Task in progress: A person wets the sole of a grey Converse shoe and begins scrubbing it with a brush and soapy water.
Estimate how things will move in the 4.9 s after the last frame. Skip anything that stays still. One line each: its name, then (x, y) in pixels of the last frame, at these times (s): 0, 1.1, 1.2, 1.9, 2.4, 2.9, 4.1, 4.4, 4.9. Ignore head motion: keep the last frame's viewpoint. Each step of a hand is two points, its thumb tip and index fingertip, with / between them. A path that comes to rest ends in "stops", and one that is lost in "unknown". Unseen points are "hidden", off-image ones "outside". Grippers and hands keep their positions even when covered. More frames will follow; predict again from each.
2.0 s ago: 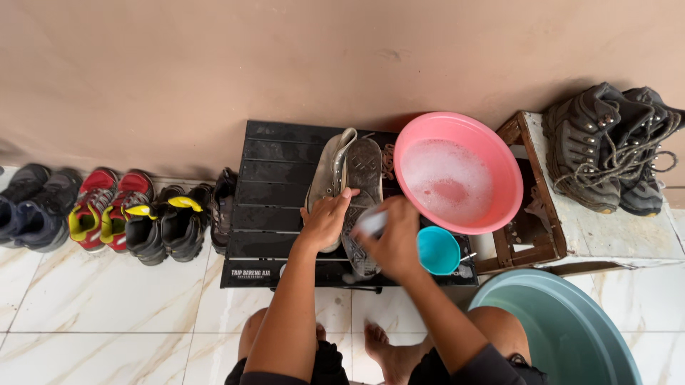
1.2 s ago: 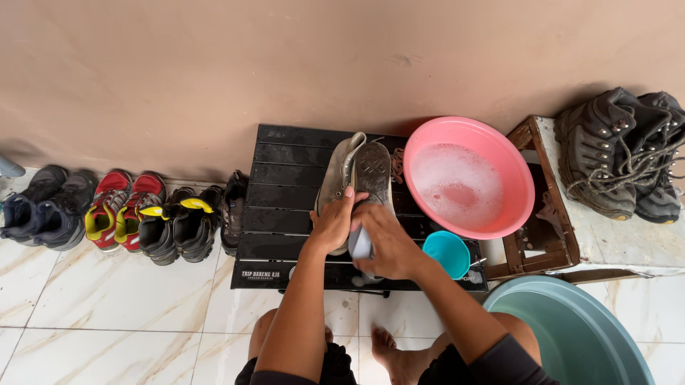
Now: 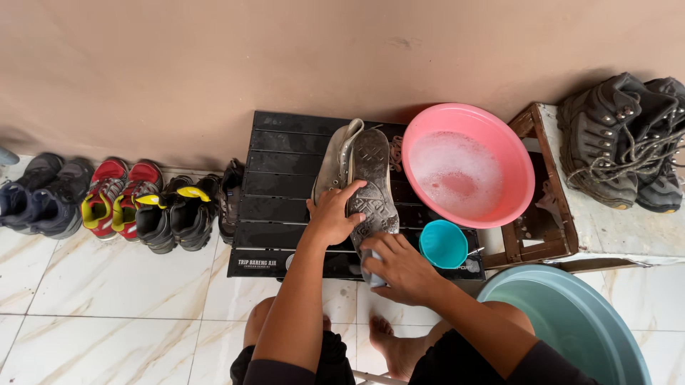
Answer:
grey Converse shoe: (372, 201) (368, 194) (369, 194) (370, 198) (376, 196) (323, 204) (321, 224) (326, 226) (327, 227)
white scrub brush: (374, 267) (365, 203) (367, 200) (406, 235) (388, 244) (381, 237) (366, 233) (366, 240) (369, 232)
left hand: (363, 215)/(361, 180) (361, 241)/(360, 178) (362, 240)/(361, 178) (360, 193)/(343, 180) (368, 208)/(350, 176) (327, 229)/(317, 238) (334, 251)/(350, 208) stops
right hand: (376, 291)/(369, 270) (352, 213)/(366, 193) (353, 211)/(368, 189) (395, 243)/(408, 219) (369, 258)/(389, 226) (365, 252)/(386, 215) (356, 253)/(371, 226) (358, 261)/(365, 230) (363, 247)/(371, 218)

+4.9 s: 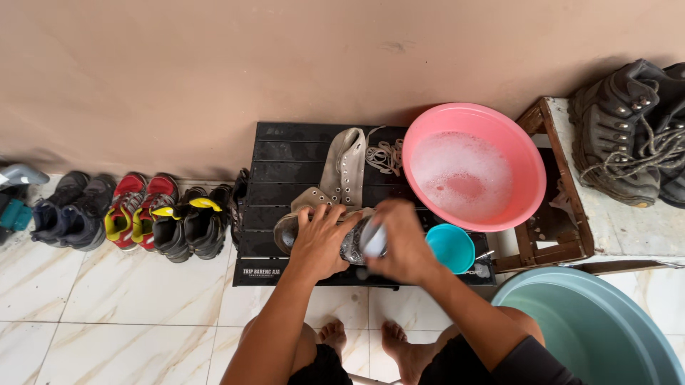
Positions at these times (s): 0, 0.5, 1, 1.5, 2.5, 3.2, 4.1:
white scrub brush: (372, 237) (367, 238) (379, 232) (384, 234) (382, 221) (379, 234) (381, 243)
right hand: (367, 253)/(373, 224) (360, 256)/(367, 231) (373, 248)/(380, 225) (377, 252)/(386, 224) (372, 243)/(386, 190) (369, 252)/(375, 203) (367, 258)/(375, 225)

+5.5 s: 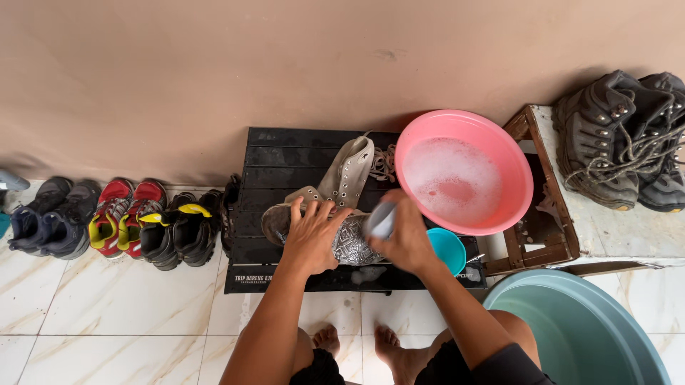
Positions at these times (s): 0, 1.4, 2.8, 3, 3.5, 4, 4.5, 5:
grey Converse shoe: (324, 231) (325, 232) (321, 228) (309, 212) (317, 237) stops
white scrub brush: (381, 220) (361, 259) (385, 228) (385, 235) (377, 246) (380, 227) (376, 234) (367, 249)
left hand: (328, 259)/(348, 213) (324, 260)/(346, 212) (325, 254)/(346, 206) (317, 231)/(331, 189) (321, 265)/(346, 219) (324, 267)/(345, 215) stops
right hand: (370, 238)/(384, 199) (352, 281)/(358, 245) (374, 245)/(386, 209) (373, 251)/(387, 215) (366, 267)/(382, 223) (364, 241)/(391, 208) (363, 251)/(383, 213) (356, 272)/(370, 230)

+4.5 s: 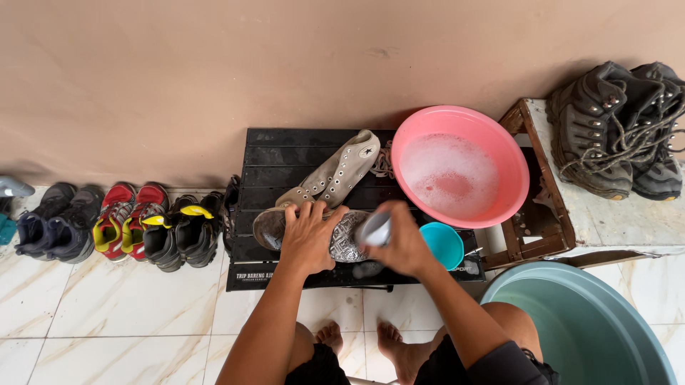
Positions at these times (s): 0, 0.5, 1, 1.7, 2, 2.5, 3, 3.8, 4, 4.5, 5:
grey Converse shoe: (318, 232) (317, 233) (317, 233) (315, 232) (315, 231) (312, 234) (300, 251) stops
white scrub brush: (375, 230) (367, 245) (353, 241) (358, 251) (367, 253) (382, 234) (362, 256) (376, 231) (367, 241) (380, 234) (389, 226)
left hand: (324, 260)/(344, 209) (325, 259)/(343, 209) (322, 260)/(342, 209) (321, 259)/(335, 210) (320, 258)/(334, 209) (319, 255)/(339, 211) (311, 284)/(327, 224) (312, 280)/(326, 220) stops
right hand: (361, 247)/(380, 209) (355, 268)/(368, 226) (339, 261)/(352, 220) (348, 272)/(361, 235) (367, 274)/(370, 240) (368, 251)/(391, 216) (350, 269)/(363, 237) (363, 240)/(381, 215) (357, 256)/(368, 219) (373, 250)/(379, 216) (382, 244)/(386, 210)

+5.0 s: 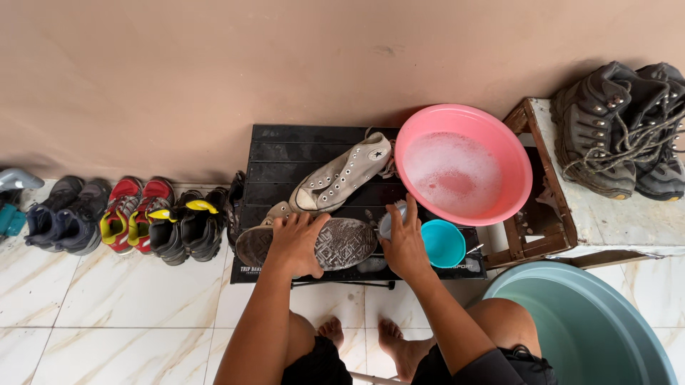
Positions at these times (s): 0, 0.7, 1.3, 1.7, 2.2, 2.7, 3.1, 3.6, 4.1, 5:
white scrub brush: (392, 221) (399, 207) (399, 207) (399, 207) (399, 207) (399, 207) (399, 207) (382, 198) (443, 172) (355, 238)
teal plastic cup: (442, 243) (442, 243) (412, 242) (380, 234) (430, 246) (433, 246) stops
left hand: (314, 272)/(328, 215) (316, 271)/(328, 217) (321, 272)/(329, 215) (324, 273)/(330, 215) (322, 274)/(330, 216) (319, 277)/(332, 219) (323, 278)/(333, 219) (325, 277)/(334, 221) (331, 274)/(339, 218) (324, 275)/(338, 218)
right hand: (384, 240)/(388, 207) (430, 268)/(463, 225) (408, 268)/(426, 215) (387, 262)/(387, 206) (430, 279)/(438, 220) (429, 274)/(440, 219) (425, 240)/(434, 220) (384, 210)/(396, 197) (456, 183)/(455, 171) (361, 259)/(352, 217)

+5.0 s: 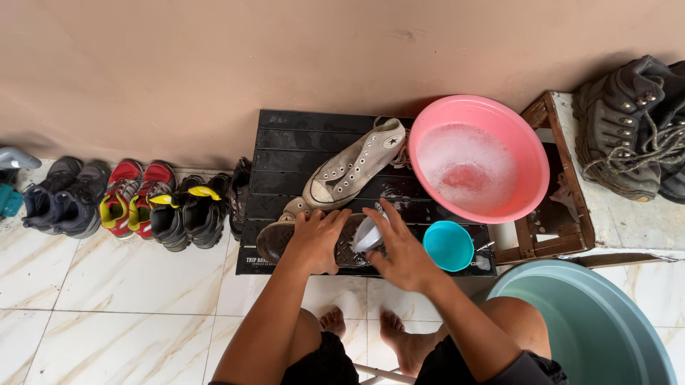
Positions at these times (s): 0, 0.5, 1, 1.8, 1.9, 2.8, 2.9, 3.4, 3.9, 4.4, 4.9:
white scrub brush: (367, 233) (354, 253) (355, 251) (361, 242) (383, 216) (348, 252) (368, 221) (362, 234) (356, 242) (347, 240) (351, 236)
right hand: (370, 253)/(363, 210) (348, 277)/(342, 241) (350, 276)/(343, 239) (346, 268)/(355, 230) (368, 228)/(389, 198) (341, 279)/(335, 237) (354, 238)/(368, 197) (354, 253)/(355, 211) (346, 267)/(347, 221) (342, 264)/(335, 217) (347, 260)/(343, 207)

